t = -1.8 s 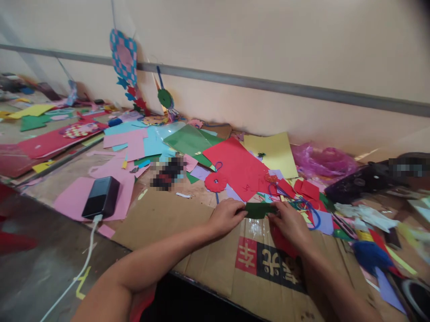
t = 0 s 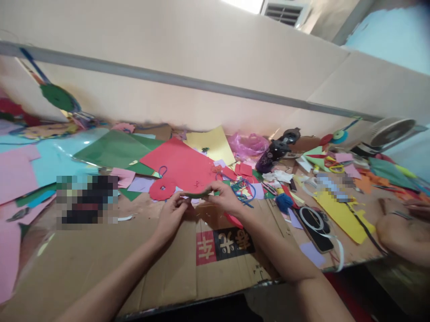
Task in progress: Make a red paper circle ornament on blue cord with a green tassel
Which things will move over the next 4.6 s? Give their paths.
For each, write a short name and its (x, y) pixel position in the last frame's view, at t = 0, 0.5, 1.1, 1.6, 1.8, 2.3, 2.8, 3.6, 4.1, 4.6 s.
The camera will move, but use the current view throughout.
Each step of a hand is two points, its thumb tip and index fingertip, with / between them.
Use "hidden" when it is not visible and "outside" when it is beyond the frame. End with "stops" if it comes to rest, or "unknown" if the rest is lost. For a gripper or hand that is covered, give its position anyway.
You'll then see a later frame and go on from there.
folded green paper piece: (196, 193) (195, 193) (193, 193) (195, 193) (194, 194) (194, 195) (193, 195) (191, 202) (196, 200) (192, 193)
left hand: (194, 198)/(193, 198) (192, 201)/(192, 191) (192, 198)/(193, 199) (193, 199)/(190, 197) (192, 197)/(189, 198) (192, 198)/(187, 186) (196, 202)/(198, 194) (196, 201)/(195, 196) (194, 200)/(190, 203) (188, 193)/(185, 198)
right hand: (203, 197)/(202, 196) (201, 198)/(199, 186) (201, 196)/(205, 195) (201, 198)/(207, 197) (200, 199)/(204, 194) (198, 199)/(204, 199) (197, 198)/(201, 201) (198, 201)/(199, 194) (200, 199)/(202, 198) (221, 180)/(219, 186)

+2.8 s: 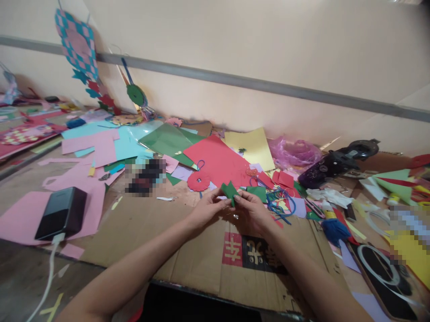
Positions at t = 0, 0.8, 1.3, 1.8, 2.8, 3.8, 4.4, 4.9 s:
folded green paper piece: (229, 192) (226, 198) (230, 198) (228, 190) (227, 193) (233, 203) (232, 201) (233, 195)
small flat green paper piece: (257, 192) (257, 192) (257, 192) (257, 192) (256, 194) hidden hidden (238, 186)
left hand: (233, 200)/(234, 193) (232, 199)/(230, 193) (229, 197)/(224, 199) (225, 189)/(220, 193) (225, 190)/(223, 190) (229, 196)/(225, 197) (230, 196)/(225, 196) (227, 197)/(224, 187)
right hand: (233, 196)/(235, 200) (233, 200)/(234, 192) (235, 197)/(236, 198) (260, 184)/(257, 189) (258, 193)/(257, 188) (239, 197)/(233, 199) (239, 197)/(238, 202) (246, 189)/(245, 191)

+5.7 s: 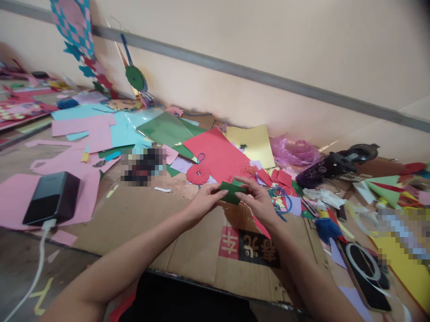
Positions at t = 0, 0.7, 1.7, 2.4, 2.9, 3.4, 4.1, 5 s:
left hand: (231, 192)/(233, 192) (231, 192)/(234, 190) (229, 188)/(227, 187) (226, 183)/(227, 181) (230, 191)/(226, 186) (231, 191)/(226, 190) (234, 195)/(232, 192) (232, 194)/(230, 195)
right hand: (236, 193)/(233, 180) (234, 193)/(232, 187) (241, 189)/(238, 188) (244, 191)/(240, 191) (237, 194)/(234, 190) (234, 194)/(234, 193) (238, 189)/(240, 189) (237, 189)/(240, 191)

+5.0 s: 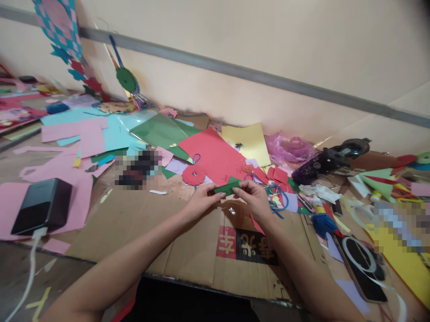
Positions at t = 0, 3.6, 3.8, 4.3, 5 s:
folded green paper piece: (226, 189) (235, 220) (241, 237) (243, 243) (243, 246)
left hand: (228, 194)/(226, 194) (238, 234)/(232, 222) (246, 248)/(237, 236) (246, 251)/(236, 243) (248, 258)/(235, 245)
right hand: (233, 189)/(236, 190) outside/(330, 286) (259, 249)/(260, 225) (252, 249)/(254, 245) (251, 252)/(254, 247)

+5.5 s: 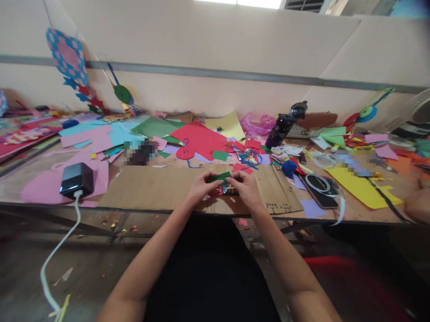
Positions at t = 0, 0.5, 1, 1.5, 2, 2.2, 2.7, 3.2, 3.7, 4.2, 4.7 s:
folded green paper piece: (220, 177) (220, 177) (219, 177) (220, 176) (228, 173) (218, 176) (211, 179) (208, 178) stops
small scissors: hidden hidden hidden hidden hidden hidden hidden hidden hidden (290, 153) (230, 177)
left hand: (226, 182)/(219, 179) (225, 181)/(218, 181) (226, 183)/(221, 181) (224, 184)/(219, 180) (216, 174)/(214, 172) (224, 181)/(224, 176) (218, 184)/(215, 180) (215, 182)/(213, 181) (215, 182)/(213, 180) (213, 181)/(212, 181) (211, 180)/(211, 183)
right hand: (226, 178)/(230, 181) (223, 181)/(227, 183) (223, 181)/(226, 184) (225, 179)/(231, 183) (231, 174)/(235, 179) (225, 179)/(229, 183) (252, 170)/(253, 177) (284, 154)/(279, 150) (276, 155)/(276, 154) (285, 147)/(292, 144) (227, 180)/(224, 180)

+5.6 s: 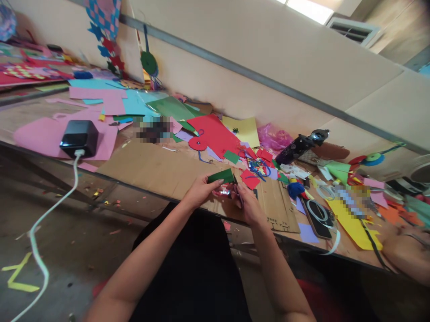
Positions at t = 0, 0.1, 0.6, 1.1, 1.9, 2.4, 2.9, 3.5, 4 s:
right hand: (237, 184)/(228, 188) (237, 183)/(228, 188) (236, 184)/(229, 188) (236, 184)/(229, 188) (236, 184)/(233, 192) (236, 183)/(235, 193) (235, 183)/(232, 191) (236, 185)/(228, 188) (235, 184)/(229, 190)

